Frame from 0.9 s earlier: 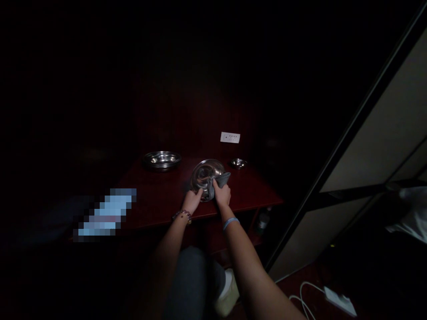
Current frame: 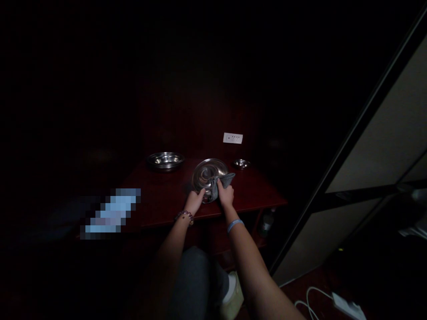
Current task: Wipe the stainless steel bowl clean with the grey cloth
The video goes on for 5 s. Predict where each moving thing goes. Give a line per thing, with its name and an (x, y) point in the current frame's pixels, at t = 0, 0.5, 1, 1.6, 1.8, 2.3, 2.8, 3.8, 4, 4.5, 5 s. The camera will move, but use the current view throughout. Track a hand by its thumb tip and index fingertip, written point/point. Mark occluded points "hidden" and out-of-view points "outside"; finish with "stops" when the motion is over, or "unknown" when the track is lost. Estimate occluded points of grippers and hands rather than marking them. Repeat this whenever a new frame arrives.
left hand: (206, 189)/(208, 188) (205, 188)/(204, 181) stops

